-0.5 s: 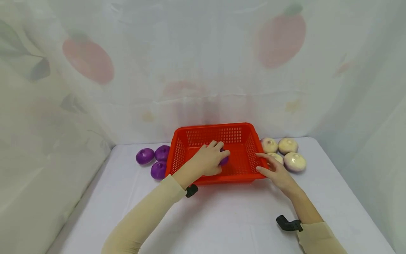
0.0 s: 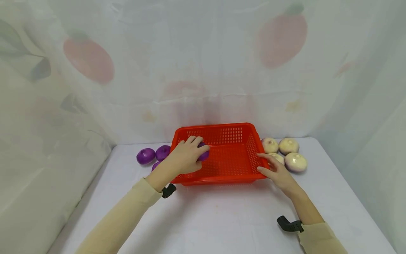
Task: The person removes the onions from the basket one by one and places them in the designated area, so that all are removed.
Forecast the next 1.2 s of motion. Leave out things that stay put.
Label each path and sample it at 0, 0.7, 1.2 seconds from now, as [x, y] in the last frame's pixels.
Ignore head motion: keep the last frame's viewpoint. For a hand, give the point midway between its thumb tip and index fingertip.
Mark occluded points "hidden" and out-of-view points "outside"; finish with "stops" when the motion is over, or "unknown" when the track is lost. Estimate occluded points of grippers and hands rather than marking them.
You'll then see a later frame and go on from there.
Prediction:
purple onion: [202, 152] [168, 150] [147, 157]
left hand: [200, 157] [167, 154] [147, 160]

